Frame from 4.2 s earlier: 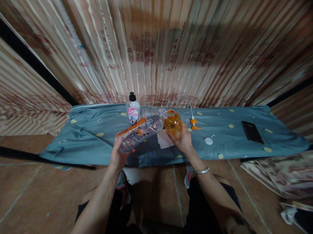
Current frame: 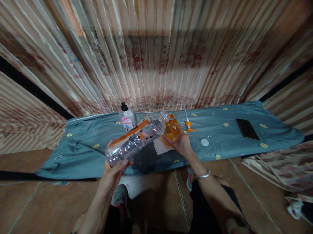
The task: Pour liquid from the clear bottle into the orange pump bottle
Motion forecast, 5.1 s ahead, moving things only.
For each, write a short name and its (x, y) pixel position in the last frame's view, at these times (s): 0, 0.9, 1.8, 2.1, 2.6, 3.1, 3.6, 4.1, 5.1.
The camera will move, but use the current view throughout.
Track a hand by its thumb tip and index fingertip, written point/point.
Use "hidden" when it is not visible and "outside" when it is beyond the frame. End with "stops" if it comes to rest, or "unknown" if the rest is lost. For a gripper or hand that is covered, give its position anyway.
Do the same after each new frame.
left hand: (129, 159)/(111, 139) (133, 157)/(113, 137) (135, 154)/(122, 139) (136, 153)/(122, 136) (136, 152)/(122, 138) (137, 152)/(121, 137) (137, 151)/(120, 136) (137, 151)/(119, 136) (138, 150)/(120, 140)

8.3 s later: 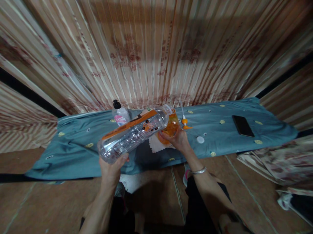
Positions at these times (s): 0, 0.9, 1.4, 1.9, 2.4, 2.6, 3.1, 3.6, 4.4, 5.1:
large clear bottle with orange label: (133, 135) (130, 136) (127, 137) stops
left hand: (130, 150)/(116, 138) (126, 152)/(113, 139) (123, 155)/(111, 144) (123, 155)/(107, 139) (122, 154)/(108, 140) (122, 153)/(111, 143) (122, 153)/(111, 147) (122, 153)/(104, 141) (122, 153)/(102, 141) (122, 154)/(105, 141)

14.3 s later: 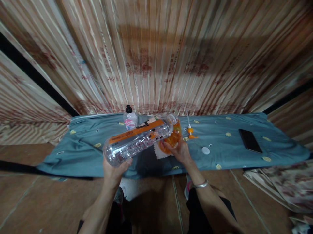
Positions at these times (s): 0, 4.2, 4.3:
left hand: (132, 158)/(115, 141) (130, 156)/(121, 151) (130, 156)/(120, 150)

